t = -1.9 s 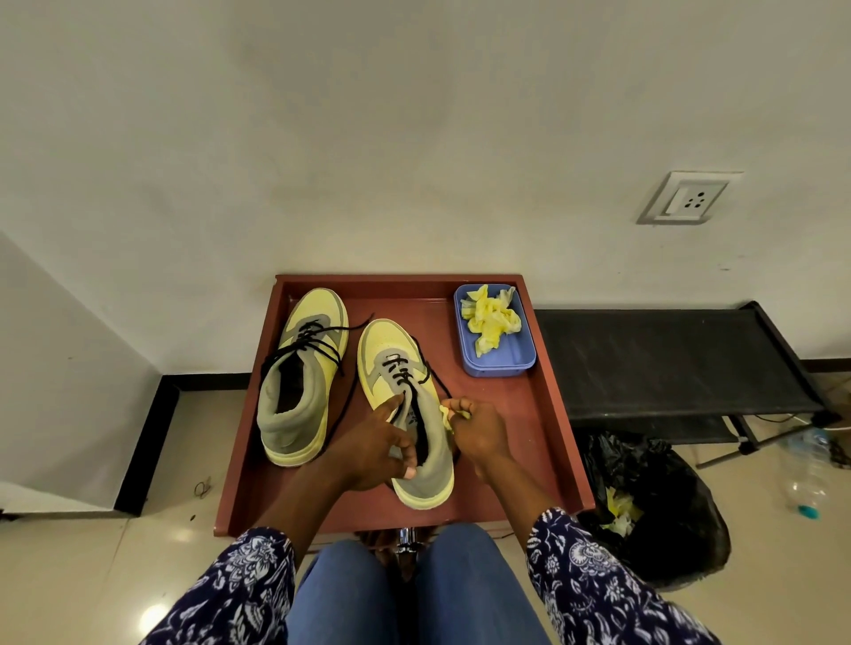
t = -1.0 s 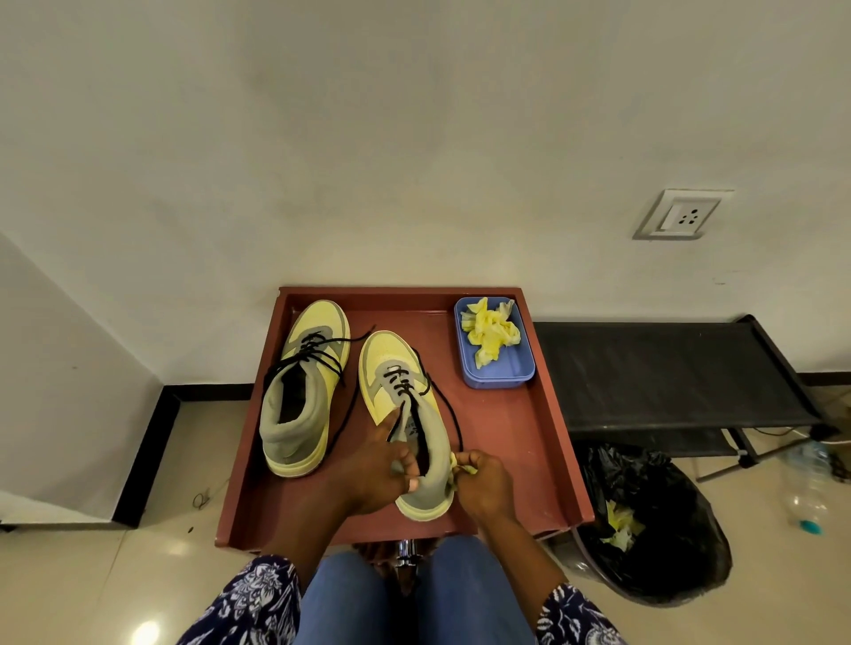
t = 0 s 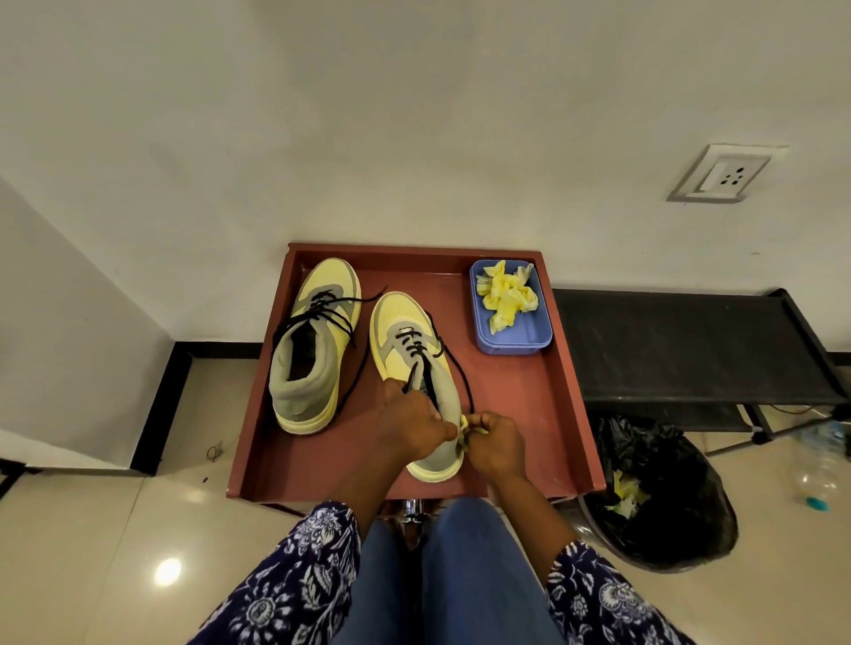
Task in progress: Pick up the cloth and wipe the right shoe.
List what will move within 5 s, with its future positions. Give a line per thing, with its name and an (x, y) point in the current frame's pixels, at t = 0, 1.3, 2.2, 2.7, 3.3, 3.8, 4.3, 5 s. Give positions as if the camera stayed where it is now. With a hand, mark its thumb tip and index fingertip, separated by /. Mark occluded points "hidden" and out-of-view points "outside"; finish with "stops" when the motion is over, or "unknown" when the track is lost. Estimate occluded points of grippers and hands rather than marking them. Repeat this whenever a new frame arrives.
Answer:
small yellow cloth: (464, 430) (453, 378) (464, 435) (460, 388) (465, 415) (463, 448) (439, 475) (456, 455)
right hand: (471, 437)/(455, 423) (457, 377)/(446, 364) (467, 445)/(459, 422) (460, 400)/(449, 384) (467, 430)/(456, 406) (463, 463)/(457, 445) (436, 466)/(434, 451) (451, 451)/(455, 444)

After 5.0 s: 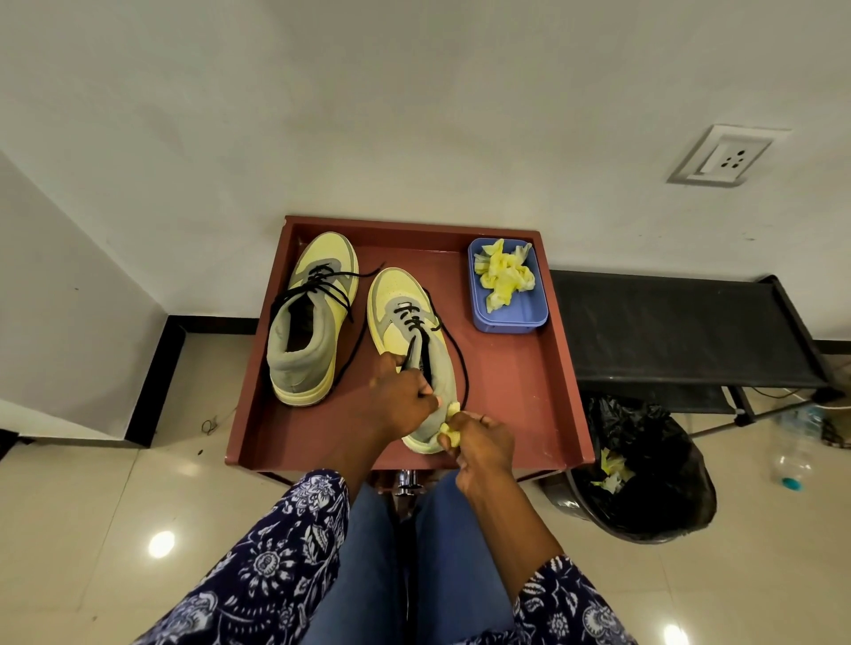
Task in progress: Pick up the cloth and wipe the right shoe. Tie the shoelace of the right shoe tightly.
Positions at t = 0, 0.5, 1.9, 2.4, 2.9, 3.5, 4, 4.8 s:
small yellow cloth: (451, 428) (454, 364) (459, 405) (469, 368) (496, 384) (598, 384) (707, 417) hidden
left hand: (438, 394)/(427, 392) (433, 392)/(425, 388) (435, 405)/(418, 376) (467, 373)/(469, 353) (484, 373)/(482, 363) (571, 375)/(595, 370) (680, 418)/(695, 387) (477, 332)/(484, 319)
right hand: (446, 424)/(450, 417) (454, 365)/(452, 366) (459, 401)/(450, 404) (473, 374)/(464, 366) (503, 377)/(487, 369) (609, 385)/(601, 370) (753, 419)/(757, 414) (523, 344)/(517, 352)

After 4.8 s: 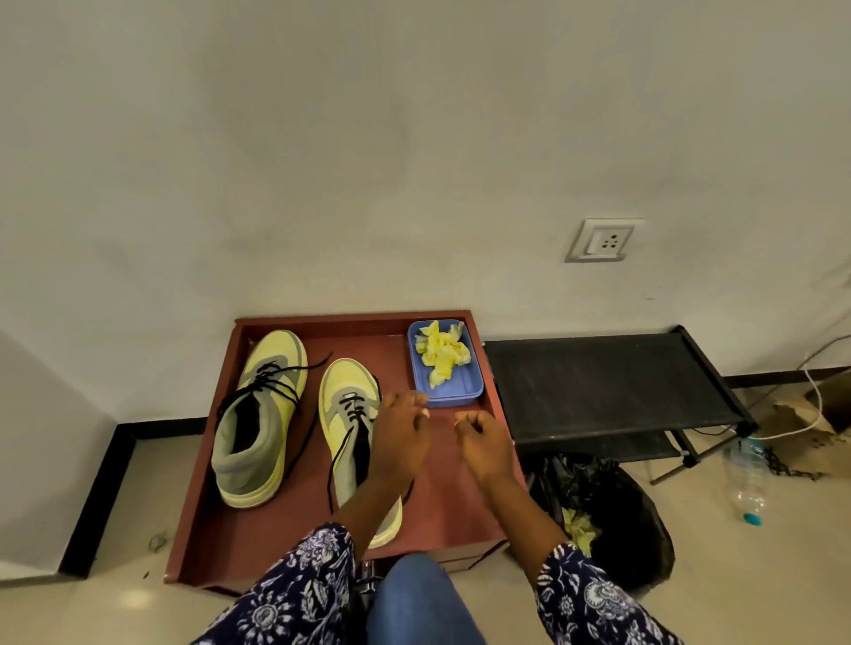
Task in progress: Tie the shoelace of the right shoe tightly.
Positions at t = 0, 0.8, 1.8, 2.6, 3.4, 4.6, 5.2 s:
left hand: (410, 413)/(417, 400) (345, 445)/(335, 447) (335, 440)/(325, 439) (327, 433)/(319, 437) (333, 443)/(331, 443) (325, 400)/(328, 416) (330, 386)/(328, 395)
right hand: (455, 419)/(448, 428) (379, 430)/(378, 418) (380, 416)/(382, 413) (380, 396)/(399, 388) (388, 417)/(408, 428) (370, 453)/(383, 458) (381, 455)/(392, 446)

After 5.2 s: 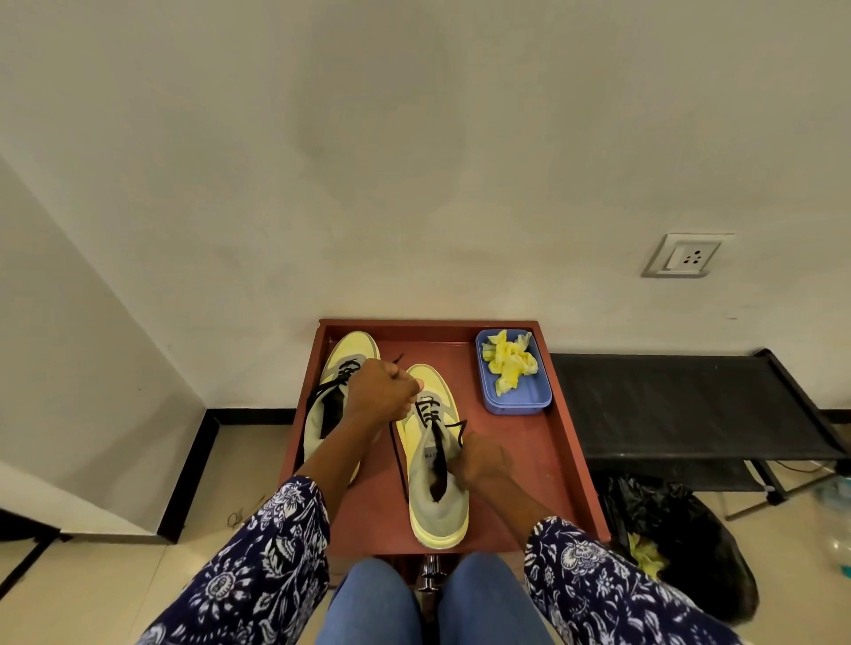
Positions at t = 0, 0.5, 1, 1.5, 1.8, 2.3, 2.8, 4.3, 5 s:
black shoelace: (427, 414) (428, 415) (431, 413) (435, 397) (435, 375) (441, 336) (438, 309) (434, 426) (430, 421)
left hand: (415, 383)/(414, 391) (418, 381)/(419, 385) (420, 372)/(419, 378) (426, 321)/(427, 321) (427, 277)/(428, 281) (428, 178)/(427, 185) (426, 108)/(394, 60) (369, 314)/(376, 313) (400, 434)/(391, 462)
right hand: (454, 454)/(463, 447) (455, 456)/(463, 445) (449, 389)/(471, 395) (439, 320)/(442, 318) (449, 283)/(441, 279) (467, 193)/(446, 180) (442, 96)/(451, 44) (510, 312)/(501, 325) (467, 435)/(472, 450)

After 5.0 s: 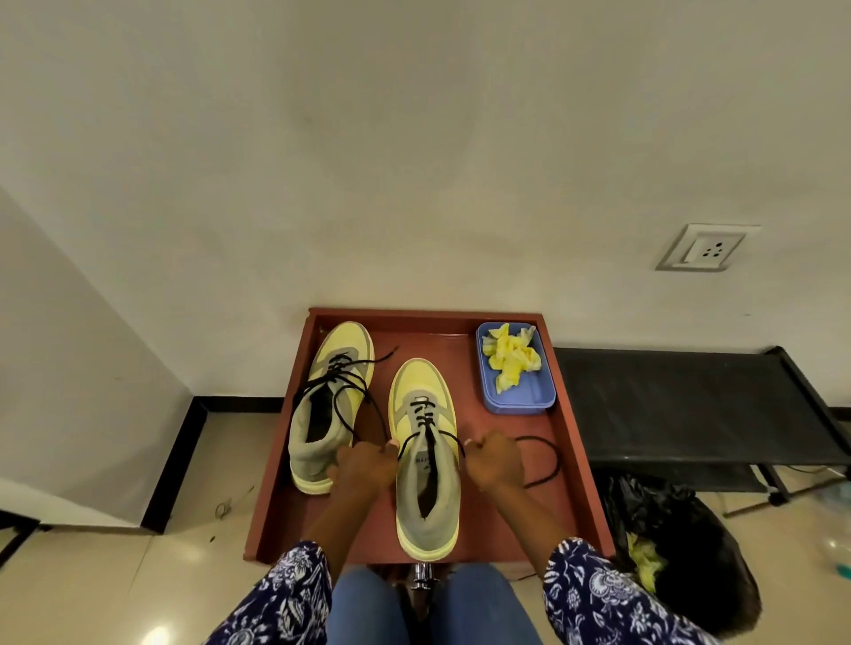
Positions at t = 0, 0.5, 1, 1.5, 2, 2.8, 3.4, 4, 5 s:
black shoelace: (425, 422) (424, 419) (427, 409) (423, 404) (427, 405) (426, 406) (429, 410) (428, 410) (435, 404)
left hand: (393, 435)/(383, 464) (415, 427)/(410, 444) (417, 418)/(417, 417) (432, 411)/(440, 421) (426, 406)/(435, 420) (425, 413)/(428, 406) (408, 412)/(420, 406) (424, 411)/(425, 407) (421, 402)/(424, 411)
right hand: (465, 438)/(469, 452) (445, 429)/(450, 443) (436, 416)/(429, 413) (427, 397)/(414, 396) (443, 404)/(419, 394) (430, 419)/(433, 428) (445, 415)/(422, 399) (433, 407)/(429, 399) (467, 385)/(467, 356)

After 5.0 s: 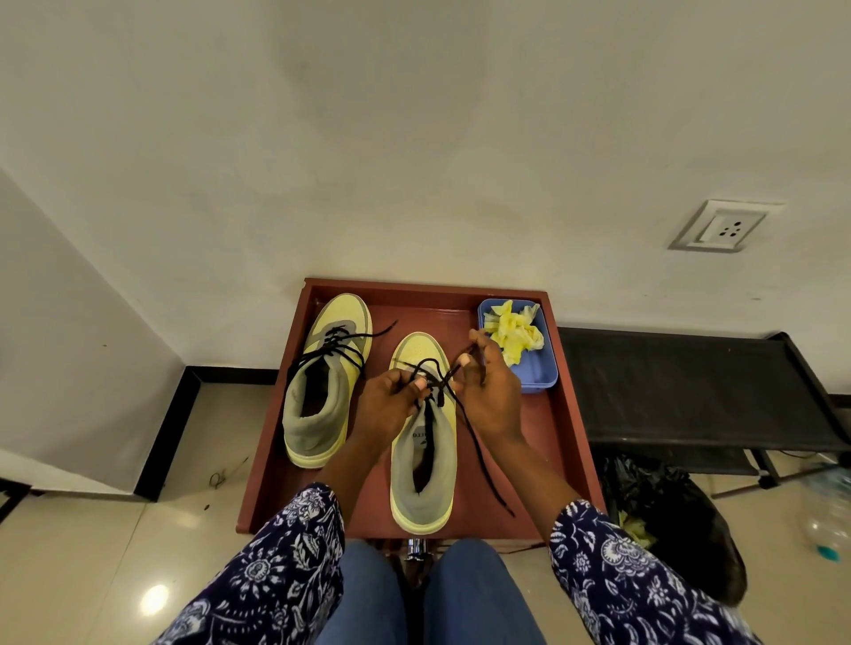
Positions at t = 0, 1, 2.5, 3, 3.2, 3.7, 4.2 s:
black shoelace: (435, 382) (432, 386) (425, 396) stops
left hand: (421, 379)/(424, 388) (415, 380)/(420, 384) (402, 397)/(395, 397) (407, 401)/(405, 404) (402, 403)/(400, 406) (412, 400)/(399, 415) (422, 378)/(419, 399)
right hand: (469, 363)/(470, 332) (466, 394)/(463, 397) (449, 412)/(433, 390) (443, 404)/(436, 398) (448, 404)/(440, 396) (444, 406)/(444, 414) (437, 373)/(434, 403)

